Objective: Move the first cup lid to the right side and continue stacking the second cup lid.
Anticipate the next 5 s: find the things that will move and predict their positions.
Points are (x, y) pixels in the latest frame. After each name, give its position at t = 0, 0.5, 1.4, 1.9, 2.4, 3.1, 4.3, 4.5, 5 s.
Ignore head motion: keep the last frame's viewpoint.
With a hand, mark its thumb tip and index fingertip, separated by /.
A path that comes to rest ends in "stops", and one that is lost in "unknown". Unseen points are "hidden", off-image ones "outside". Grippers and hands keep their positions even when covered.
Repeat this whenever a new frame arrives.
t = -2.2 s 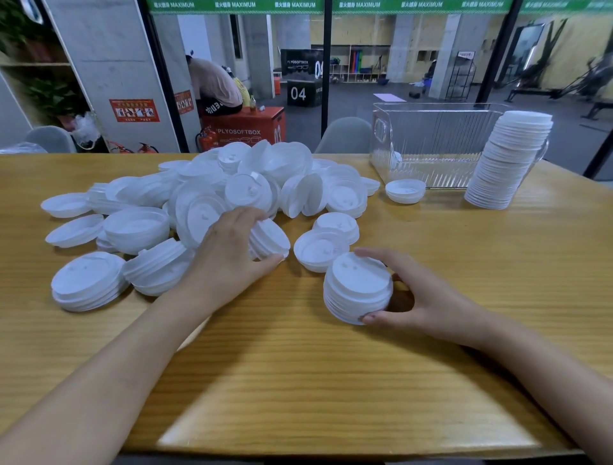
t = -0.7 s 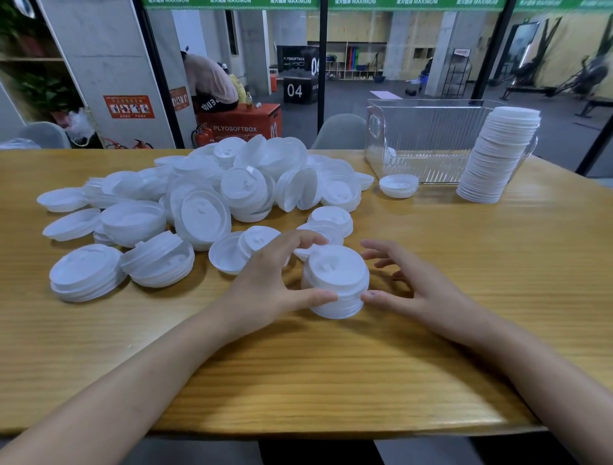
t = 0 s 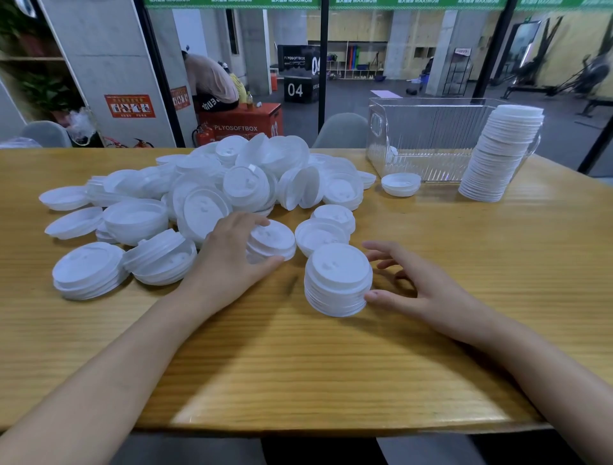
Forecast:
short stack of white cup lids: (338, 287) (338, 287) (332, 285) (326, 281) stops
white cup lid: (271, 239) (312, 224) (333, 260) (327, 257) (329, 257) (328, 257) hidden hidden hidden
white cup lid: (320, 238) (320, 238) (320, 238) (337, 223) (383, 239) (367, 221) (328, 254) (328, 254) hidden
white cup lid: hidden hidden hidden (337, 218) (381, 251) (381, 251) (378, 248) (379, 247) (335, 238)
left hand: (283, 256)/(271, 222) (321, 251)/(304, 210) (336, 293)/(330, 245) (330, 290)/(324, 243) (337, 291)/(327, 241) (337, 293)/(321, 228) (327, 287)/(319, 238) (330, 287)/(318, 240) (323, 292)/(312, 220)
right hand: (363, 296)/(359, 247) (384, 267)/(367, 236) (380, 257)/(373, 235) (360, 232)/(357, 228) (401, 225)/(398, 217) (377, 234)/(367, 214) (378, 257)/(376, 231) (378, 262)/(375, 239) (349, 258)/(337, 234)

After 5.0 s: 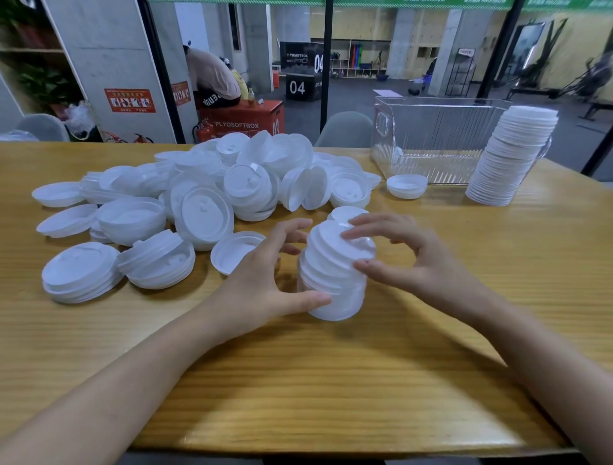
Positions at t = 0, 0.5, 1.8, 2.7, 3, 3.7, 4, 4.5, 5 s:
short stack of white cup lids: (332, 290) (332, 288) (335, 280) (294, 247) stops
white cup lid: (341, 244) (335, 257) (336, 256) hidden hidden hidden hidden hidden hidden
white cup lid: (237, 252) (237, 252) (286, 217) (296, 197) (294, 213) (294, 223) (294, 223) (294, 223) hidden
white cup lid: (349, 215) (349, 215) (349, 215) (349, 215) (349, 215) (349, 219) (349, 219) (344, 219) (298, 215)
left hand: (328, 301)/(317, 223) (329, 307)/(320, 225) (293, 238)/(264, 197) (296, 218)/(289, 177) (291, 237)/(286, 199) (297, 251)/(288, 199) (302, 253)/(290, 202) (296, 251)/(292, 202) (296, 255)/(282, 186)
right hand: (356, 266)/(344, 239) (345, 279)/(330, 255) (348, 319)/(341, 228) (333, 234)/(329, 193) (330, 245)/(319, 208) (355, 232)/(358, 207) (347, 226)/(349, 211) (348, 231)/(345, 218) (303, 234)/(298, 212)

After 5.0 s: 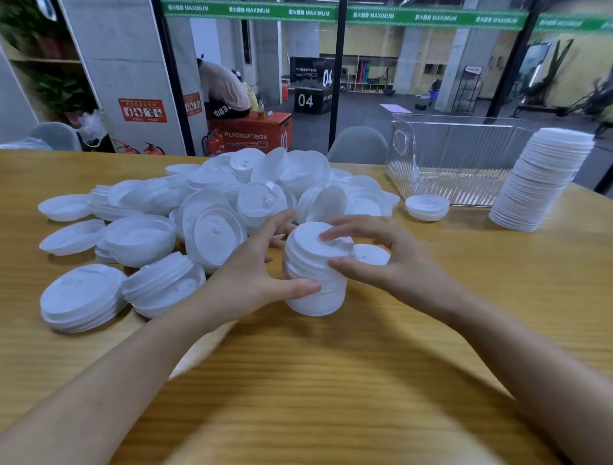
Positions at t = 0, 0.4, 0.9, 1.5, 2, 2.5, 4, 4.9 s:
white cup lid: (370, 256) (370, 256) (370, 262) (333, 231) (318, 246) stops
white cup lid: hidden hidden hidden hidden hidden hidden (388, 245) (387, 233)
left hand: (320, 290)/(302, 209) (316, 281)/(306, 221) (318, 282)/(309, 226) (322, 290)/(303, 210) (321, 278)/(306, 210) (319, 275)/(312, 222) stops
right hand: (326, 265)/(321, 240) (321, 267)/(313, 243) (364, 281)/(364, 251) (348, 255)/(337, 224) (330, 275)/(319, 238) (379, 234)/(379, 211) (399, 242)/(405, 206) (396, 240)/(386, 223)

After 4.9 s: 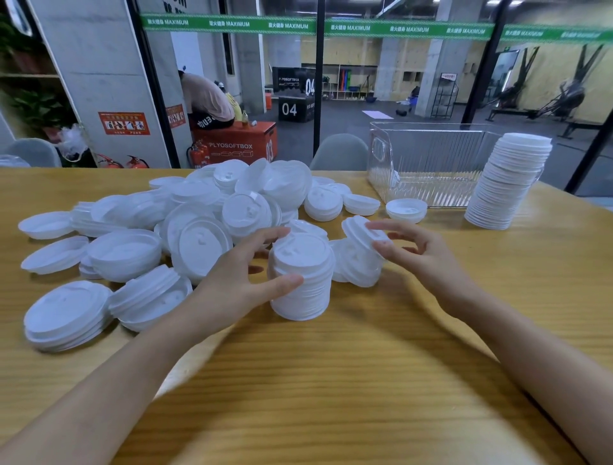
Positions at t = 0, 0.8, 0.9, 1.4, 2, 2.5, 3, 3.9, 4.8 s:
white cup lid: (365, 237) (301, 244) (301, 247) (301, 247) (301, 247) hidden hidden hidden hidden
white cup lid: (361, 268) (361, 268) (361, 268) (359, 259) (357, 235) (302, 241) (300, 244) (300, 244) hidden
white cup lid: (339, 261) (339, 261) (339, 261) (339, 261) (339, 261) (339, 261) (339, 261) (347, 241) (306, 243)
white cup lid: hidden hidden hidden hidden hidden hidden hidden (357, 239) (321, 212)
left hand: (300, 278)/(294, 228) (301, 279)/(287, 216) (302, 279)/(289, 220) (300, 280)/(293, 225) (299, 279)/(292, 225) (297, 275)/(285, 212) (300, 277)/(290, 223) (298, 278)/(289, 226) (299, 280)/(285, 221)
right hand: (374, 244)/(365, 227) (305, 260)/(294, 244) (304, 264)/(293, 246) (351, 282)/(356, 238) (356, 238)/(355, 219) (300, 252)/(291, 230) (315, 246)/(303, 213) (341, 262)/(354, 199) (325, 235)/(319, 206)

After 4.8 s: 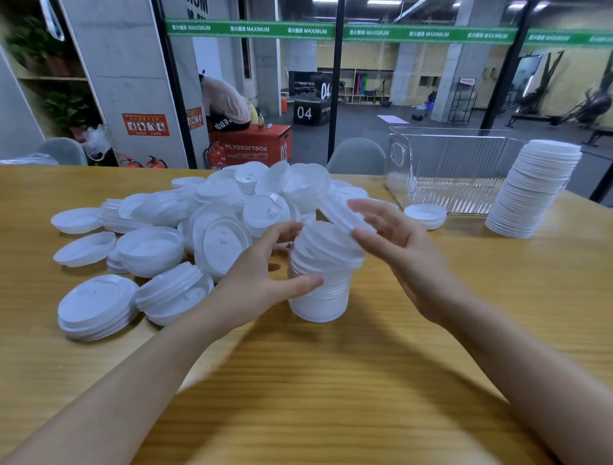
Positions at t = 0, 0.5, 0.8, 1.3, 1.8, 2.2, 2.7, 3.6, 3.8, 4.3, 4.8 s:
short stack of white cup lids: (320, 286) (321, 282) (321, 282) (321, 282) (320, 280) (321, 276) (365, 260) (400, 253) (399, 252) (406, 251) (406, 251)
white cup lid: (346, 216) (361, 210) (356, 206) (333, 234) (322, 241) (322, 239) (368, 227) (399, 225) stops
white cup lid: hidden hidden hidden hidden hidden hidden hidden (328, 237) (327, 235) (345, 206) (377, 194)
left hand: (322, 282)/(308, 223) (323, 266)/(316, 217) (315, 259)/(309, 219) (320, 271)/(304, 217) (320, 276)/(306, 213) (317, 264)/(313, 215) (372, 252)/(371, 223) (341, 240)/(322, 219) (336, 247)/(323, 224) (353, 218)/(341, 197) (390, 210)/(374, 185)
right hand: (349, 239)/(343, 210) (361, 224)/(358, 203) (363, 223)/(354, 199) (336, 259)/(330, 228) (321, 272)/(312, 236) (322, 322)/(329, 235) (356, 306)/(360, 235) (415, 261)/(418, 214) (415, 265)/(422, 216) (425, 262)/(430, 210) (414, 268)/(411, 214)

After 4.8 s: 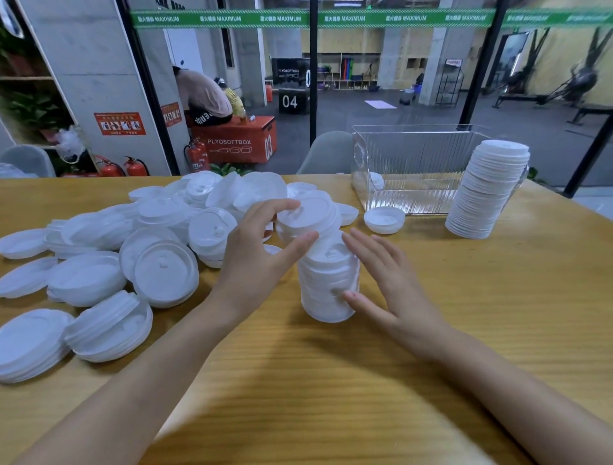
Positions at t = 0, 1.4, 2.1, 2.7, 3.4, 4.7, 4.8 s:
short stack of white cup lids: (329, 281) (329, 281) (329, 281) (329, 281) (329, 281) (292, 284) (277, 286)
white cup lid: (307, 215) (331, 238) (331, 238) hidden hidden hidden hidden
white cup lid: (271, 254) (264, 262) (261, 277) (317, 220) (331, 236) (276, 247) (276, 247)
white cup lid: (211, 228) (211, 228) (211, 228) (211, 228) (211, 228) (224, 215) (224, 210)
left hand: (316, 234)/(304, 206) (263, 287)/(266, 261) (280, 297)/(259, 263) (325, 241)/(314, 213) (331, 254)/(321, 213) (237, 228)/(221, 199) (234, 224)/(224, 193)
right hand: (343, 291)/(344, 233) (354, 284)/(356, 236) (355, 284)/(357, 237) (358, 278)/(365, 230) (357, 282)/(362, 233) (294, 335)/(309, 257) (277, 341)/(297, 251)

